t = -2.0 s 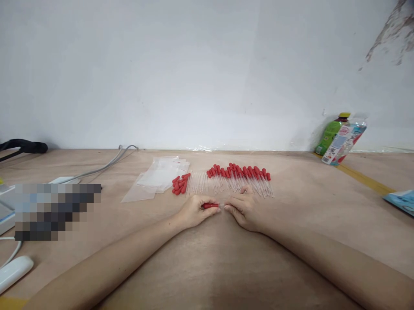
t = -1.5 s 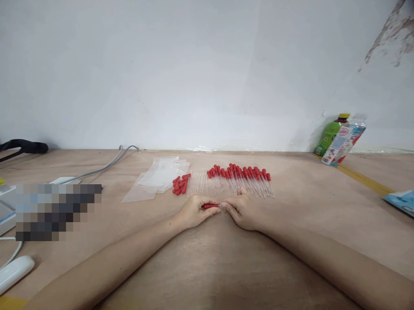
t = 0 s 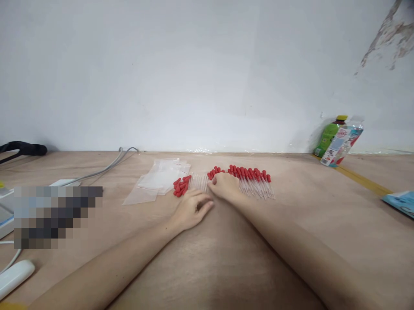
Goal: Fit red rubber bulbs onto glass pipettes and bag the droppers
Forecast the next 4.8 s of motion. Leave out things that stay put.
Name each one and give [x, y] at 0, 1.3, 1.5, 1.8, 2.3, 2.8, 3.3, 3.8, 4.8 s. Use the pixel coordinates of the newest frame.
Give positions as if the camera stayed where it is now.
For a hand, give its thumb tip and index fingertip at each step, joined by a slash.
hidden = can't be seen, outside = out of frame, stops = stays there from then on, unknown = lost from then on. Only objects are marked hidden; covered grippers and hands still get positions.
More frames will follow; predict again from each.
clear glass pipette: [207, 185] [242, 193] [241, 196] [236, 205] [232, 207] [230, 207] [228, 208] [227, 208] hidden
left hand: [210, 202]/[213, 200] [213, 209]/[212, 200] [221, 212]/[221, 202] [218, 206]/[221, 204] [220, 209]/[222, 209] [220, 209]/[221, 211] [220, 211]/[221, 212] [219, 211]/[220, 212] [218, 216]/[223, 203]
right hand: [211, 182]/[215, 184] [247, 195]/[242, 190] [247, 200]/[241, 196] [242, 207]/[238, 206] [238, 209]/[233, 208] [237, 208]/[231, 209] [233, 208]/[230, 212] [227, 207]/[228, 217] [229, 174]/[232, 180]

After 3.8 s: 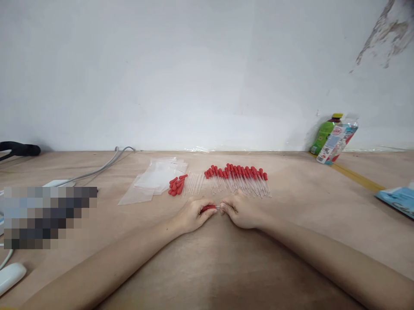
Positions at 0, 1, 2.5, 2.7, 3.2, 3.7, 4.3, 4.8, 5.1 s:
red rubber bulb: hidden hidden [173, 177] [180, 174] [209, 205] [213, 200] [214, 207] stops
left hand: [216, 210]/[217, 211] [214, 215]/[220, 201] [172, 177]/[170, 179] [180, 177]/[179, 178] [213, 207]/[216, 203] [216, 203]/[219, 203] [217, 209]/[219, 212] [217, 210]/[219, 212] [218, 209]/[220, 208]
right hand: [223, 205]/[224, 216] [226, 173]/[229, 179] [236, 209]/[240, 212] [233, 209]/[236, 207] [238, 201]/[238, 204] [234, 204]/[227, 202] [232, 207]/[224, 207] stops

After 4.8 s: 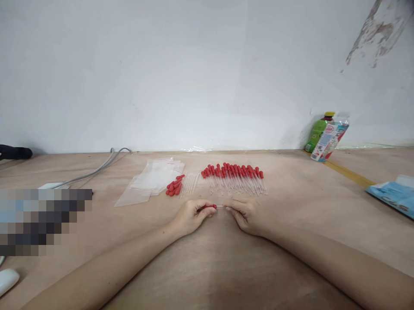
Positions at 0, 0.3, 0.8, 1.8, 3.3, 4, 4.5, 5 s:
clear glass pipette: [225, 206] [224, 206] [224, 208] [223, 204] [223, 207] [241, 180] hidden hidden
left hand: [214, 209]/[216, 211] [215, 208]/[217, 208] [215, 212]/[217, 210] [214, 208]/[215, 206] [216, 212]/[218, 211] [213, 214]/[218, 205] [213, 215]/[219, 205] [181, 183]/[179, 181]
right hand: [230, 209]/[222, 209] [230, 209]/[221, 207] [229, 209]/[223, 212] [229, 205]/[227, 208] [223, 207]/[228, 216] [235, 176]/[244, 186] [221, 171]/[227, 179] [198, 179]/[203, 181]

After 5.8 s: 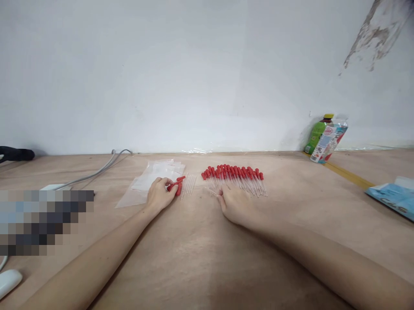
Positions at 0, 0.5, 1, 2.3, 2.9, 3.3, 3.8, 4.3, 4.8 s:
red rubber bulb: [171, 186] [182, 184] [208, 200] [210, 205] [209, 207] [210, 207] hidden hidden hidden
clear glass pipette: [217, 194] [236, 194] [225, 199] [225, 205] [225, 207] [225, 207] [237, 183] hidden hidden
left hand: [176, 185]/[174, 186] [186, 185]/[185, 177] [212, 202]/[214, 201] [215, 208]/[217, 205] [216, 210]/[217, 210] [216, 210]/[218, 209] [210, 210]/[215, 205] [210, 210]/[217, 205] [176, 181]/[177, 181]
right hand: [221, 196]/[221, 197] [241, 199]/[233, 193] [232, 203]/[225, 201] [230, 206]/[224, 203] [229, 207]/[227, 211] [227, 207]/[226, 212] [232, 181]/[233, 186] [216, 177]/[219, 183] [194, 181]/[200, 184]

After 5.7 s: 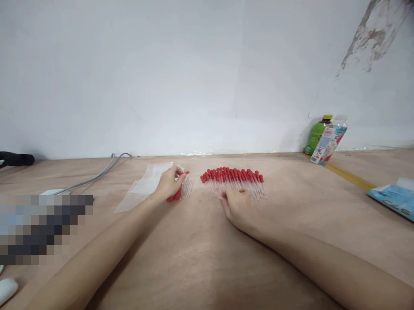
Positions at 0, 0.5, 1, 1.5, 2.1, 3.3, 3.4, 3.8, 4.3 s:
red rubber bulb: [185, 174] [209, 202] [209, 204] [210, 209] [209, 212] [249, 174] [249, 174] hidden hidden
clear glass pipette: [220, 195] [225, 203] [223, 206] [224, 208] [224, 211] [254, 187] [254, 187] hidden hidden
left hand: [186, 176]/[184, 176] [210, 205]/[214, 203] [212, 206]/[213, 206] [213, 210]/[216, 213] [215, 215]/[217, 215] [212, 216]/[218, 206] [213, 217]/[218, 205] [192, 192]/[194, 190] [180, 187]/[182, 187]
right hand: [223, 197]/[222, 199] [232, 209]/[226, 205] [227, 211]/[222, 210] [229, 208]/[223, 208] [225, 210]/[225, 217] [244, 176]/[249, 182] [242, 175]/[246, 181] [201, 187]/[202, 189] [194, 193]/[197, 195]

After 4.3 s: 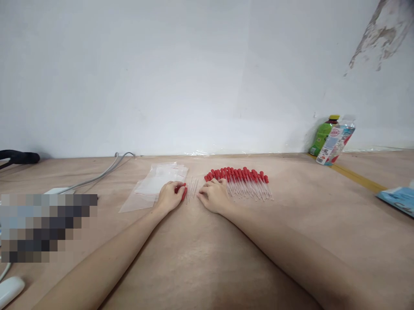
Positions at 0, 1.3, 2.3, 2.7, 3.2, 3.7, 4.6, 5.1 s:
red rubber bulb: [180, 186] [215, 211] [216, 207] [217, 210] [213, 208] [214, 212] [221, 206] [239, 173]
clear glass pipette: [198, 191] [232, 206] [229, 208] [231, 210] [230, 208] [229, 211] [238, 206] [243, 185]
left hand: [184, 187]/[185, 186] [218, 211]/[220, 209] [218, 209]/[222, 210] [220, 211]/[223, 213] [220, 213]/[220, 209] [220, 215]/[221, 214] [218, 214]/[219, 202] [217, 215]/[219, 213]
right hand: [198, 193]/[201, 195] [237, 208]/[231, 207] [233, 211]/[226, 208] [234, 210]/[227, 210] [237, 209]/[232, 209] [234, 210]/[232, 215] [240, 206]/[238, 211] [235, 176]/[241, 183]

